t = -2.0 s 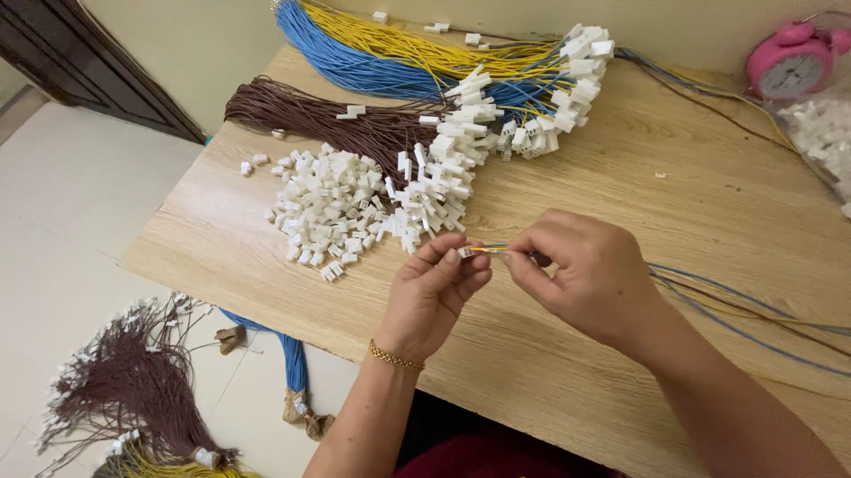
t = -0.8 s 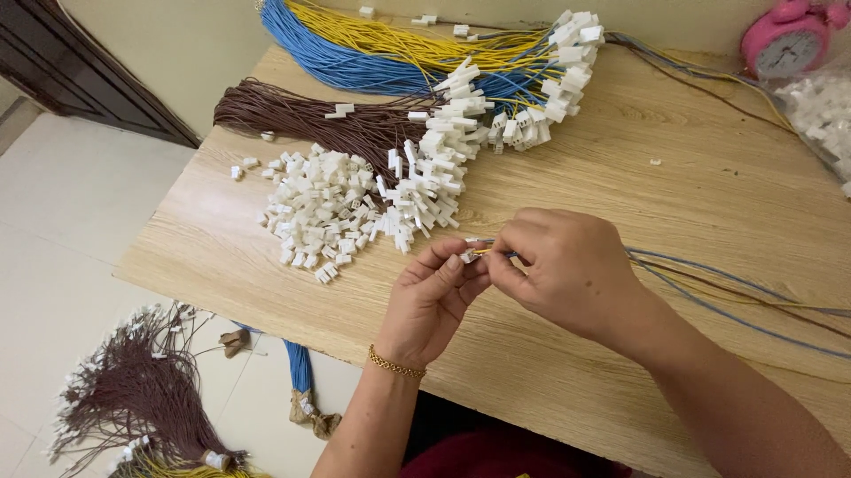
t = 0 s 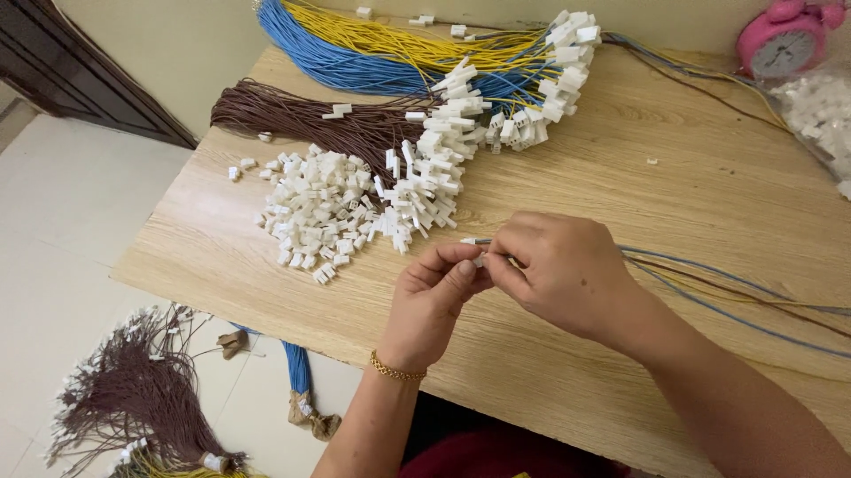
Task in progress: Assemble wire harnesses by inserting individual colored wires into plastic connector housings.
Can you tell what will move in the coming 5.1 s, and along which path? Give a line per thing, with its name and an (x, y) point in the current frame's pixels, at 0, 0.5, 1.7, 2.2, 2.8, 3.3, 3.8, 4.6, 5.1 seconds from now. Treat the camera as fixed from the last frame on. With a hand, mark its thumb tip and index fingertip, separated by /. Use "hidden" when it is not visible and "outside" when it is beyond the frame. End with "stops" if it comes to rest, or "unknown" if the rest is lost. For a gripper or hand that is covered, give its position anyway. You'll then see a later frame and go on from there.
white connector housing with blue wire: (479, 262) (470, 249) (430, 244) (412, 245) hidden hidden (448, 260) (439, 258) (442, 240)
yellow wire: (691, 288) (691, 290) (693, 289) (551, 238) (576, 247) hidden hidden hidden (607, 259)
left hand: (467, 263)/(477, 254) (457, 254)/(466, 243) (419, 246)/(427, 233) (400, 244)/(412, 238) (428, 250)/(436, 251) (447, 267)/(453, 246) (436, 261)/(443, 256) (430, 257)/(439, 253) (428, 238)/(444, 225)
right hand: (492, 259)/(504, 258) (489, 258)/(497, 246) (534, 246)/(530, 232) (594, 242)/(592, 215) (339, 233)/(335, 224) (332, 280)/(325, 261) (369, 131)/(372, 122) (433, 107)/(448, 110) (733, 340)/(719, 326)

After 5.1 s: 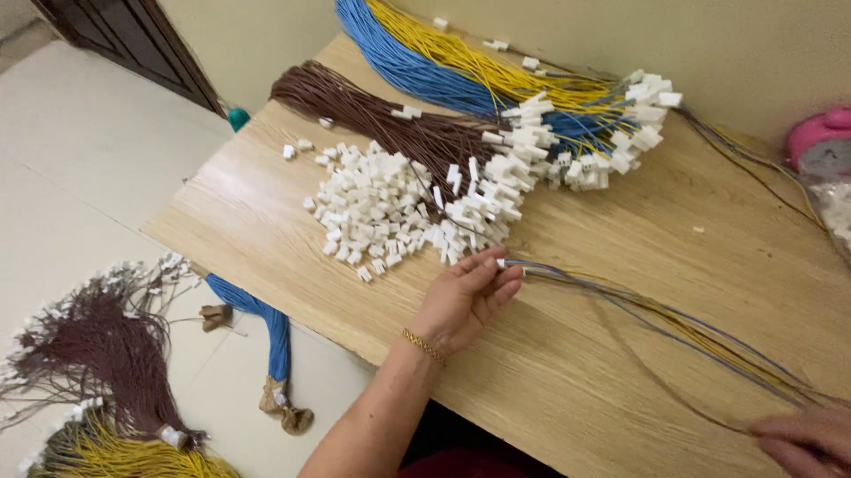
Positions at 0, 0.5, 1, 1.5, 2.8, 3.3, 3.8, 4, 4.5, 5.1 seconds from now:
white connector housing with blue wire: (501, 264) (504, 276) (504, 277) (503, 278) (516, 287) (519, 288) (524, 290) (524, 288) (525, 288) (508, 289)
yellow wire: (672, 320) (692, 328) (672, 318) (726, 349) (724, 342) (728, 341) (723, 335) (723, 336) (724, 339) (716, 344)
brown wire: (638, 365) (689, 325) (696, 326) (746, 347) (744, 358) (747, 359) (741, 361) (742, 360) (741, 364) (758, 361)
left hand: (489, 260)/(505, 250) (493, 272)/(502, 261) (499, 282)/(506, 272) (491, 275)/(501, 269) (501, 282)/(515, 274) (505, 285)/(515, 277) (511, 287)/(520, 279) (513, 285)/(521, 277) (513, 284)/(521, 278) (498, 289)/(510, 275)
right hand: (750, 420)/(737, 403) (755, 313)/(742, 296) (447, 205)/(456, 200) (549, 285)/(550, 275) (551, 301)/(562, 295) (553, 303)/(565, 299) (547, 303)/(560, 297) (548, 300)/(558, 294) (552, 306)/(560, 297) (577, 309)/(588, 305)

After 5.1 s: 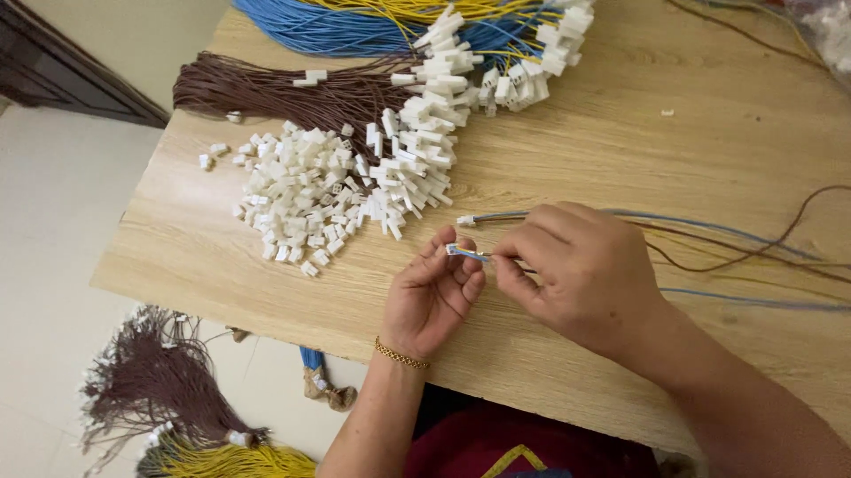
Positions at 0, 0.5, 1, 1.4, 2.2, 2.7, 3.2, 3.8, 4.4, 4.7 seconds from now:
white connector housing with blue wire: (452, 248) (456, 248) (460, 251) (466, 250) (471, 248) (461, 245) (447, 254) (434, 264) (439, 252) (437, 241)
yellow wire: (681, 251) (678, 256) (687, 256) (693, 258) (683, 252) (681, 255) (629, 252) (654, 264) (649, 267) (645, 260)
brown wire: (718, 267) (729, 264) (713, 288) (721, 291) (711, 290) (708, 286) (678, 293) (699, 281) (688, 289) (695, 276)
small white retainer clip: (666, 112) (666, 112) (666, 112) (666, 112) (666, 112) (666, 112) (666, 112) (666, 112) (581, 171) (539, 200)
left hand: (440, 252)/(451, 233) (442, 256)/(450, 233) (446, 254)/(454, 235) (450, 254)/(460, 236) (459, 252)/(468, 242) (450, 248)/(458, 240) (443, 248)/(449, 239) (424, 269)/(434, 260) (428, 255)/(437, 244) (425, 241)/(436, 231)
right hand: (500, 263)/(508, 257) (489, 279)/(505, 274) (488, 261)/(506, 260) (495, 259)/(514, 258) (481, 253)/(491, 247) (472, 253)/(484, 249) (411, 227)/(406, 213) (678, 112)/(684, 102) (642, 120)/(643, 126) (482, 294)/(469, 285)

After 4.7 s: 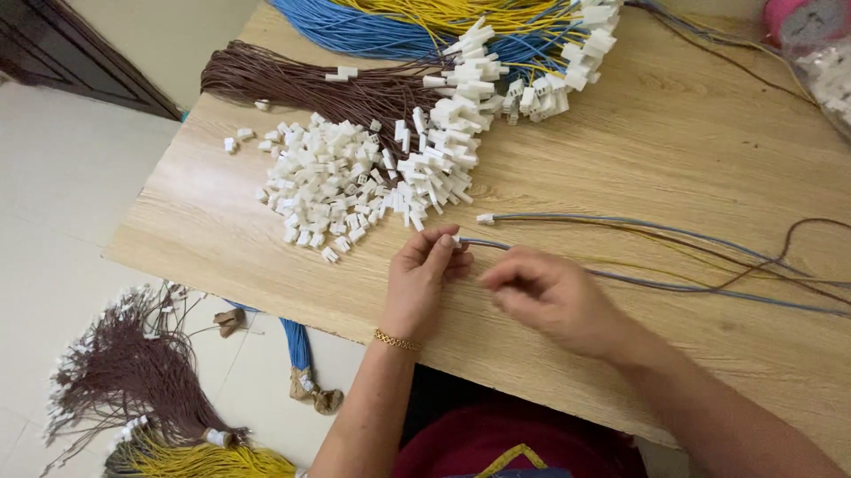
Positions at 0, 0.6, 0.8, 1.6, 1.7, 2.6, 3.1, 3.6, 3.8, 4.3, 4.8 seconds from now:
yellow wire: (658, 272) (661, 275) (661, 272) (659, 274) (659, 276) (665, 282) (665, 295) (669, 300) (669, 302) (671, 323) (712, 359)
brown wire: (705, 289) (694, 281) (694, 264) (684, 244) (684, 245) (691, 255) (692, 264) (696, 252) (697, 250) (702, 246) (703, 254)
small white retainer clip: (566, 205) (483, 255) (479, 244) (486, 238) (494, 236) (501, 240) (498, 249) (484, 244) stops
left hand: (445, 239)/(455, 231) (445, 235)/(455, 226) (446, 237)/(456, 228) (445, 237)/(455, 230) (444, 236)/(455, 229) (445, 237)/(457, 232) (448, 238)/(458, 232) (456, 246)/(464, 236) (460, 247)/(465, 232) (457, 246)/(460, 236) (465, 249)/(468, 238)
right hand: (504, 293)/(492, 283) (485, 263)/(477, 247) (483, 251)/(477, 235) (488, 246)/(488, 230) (493, 244)/(491, 230) (499, 245)/(501, 230) (500, 252)/(499, 239) (487, 251)/(480, 237) (486, 250)/(483, 236) (491, 248)/(483, 240) (491, 244)/(483, 242)

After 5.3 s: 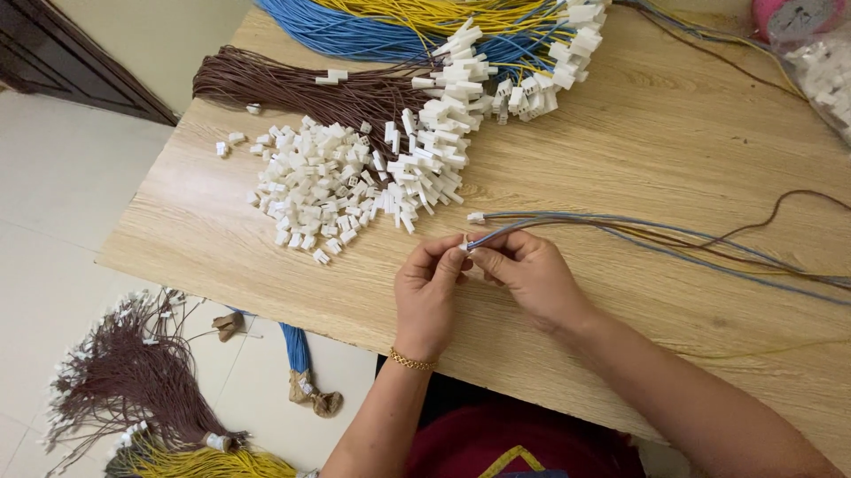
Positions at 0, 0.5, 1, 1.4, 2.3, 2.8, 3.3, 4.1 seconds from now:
white connector housing with blue wire: (464, 247) (464, 253) (467, 256) (468, 262) (469, 257) (469, 258) (474, 260) (425, 248)
yellow wire: (705, 356) (702, 351) (698, 354) (703, 353) (705, 358) (703, 357) (706, 363) (729, 357)
brown wire: (691, 246) (689, 243) (685, 257) (689, 259) (691, 278) (689, 271) (685, 269) (675, 257)
left hand: (458, 251)/(462, 242) (457, 260)/(462, 249) (460, 262)/(463, 250) (463, 270)/(465, 258) (462, 263)/(467, 249) (461, 265)/(466, 251) (464, 269)/(470, 253) (420, 251)/(427, 240)
right hand: (479, 250)/(470, 243) (482, 263)/(470, 252) (483, 269)/(474, 254) (483, 273)/(473, 259) (485, 265)/(474, 256) (488, 271)/(475, 257) (487, 270)/(480, 266) (522, 270)/(510, 259)

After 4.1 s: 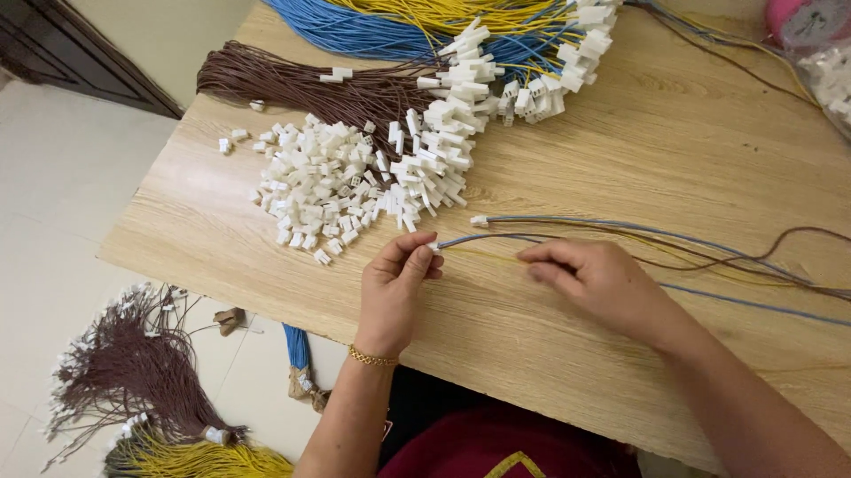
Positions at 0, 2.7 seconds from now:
yellow wire: (745, 372) outside
brown wire: (691, 267) outside
left hand: (428, 250)/(435, 239) (502, 250)/(494, 215)
right hand: (531, 273)/(520, 261) (654, 232)/(638, 214)

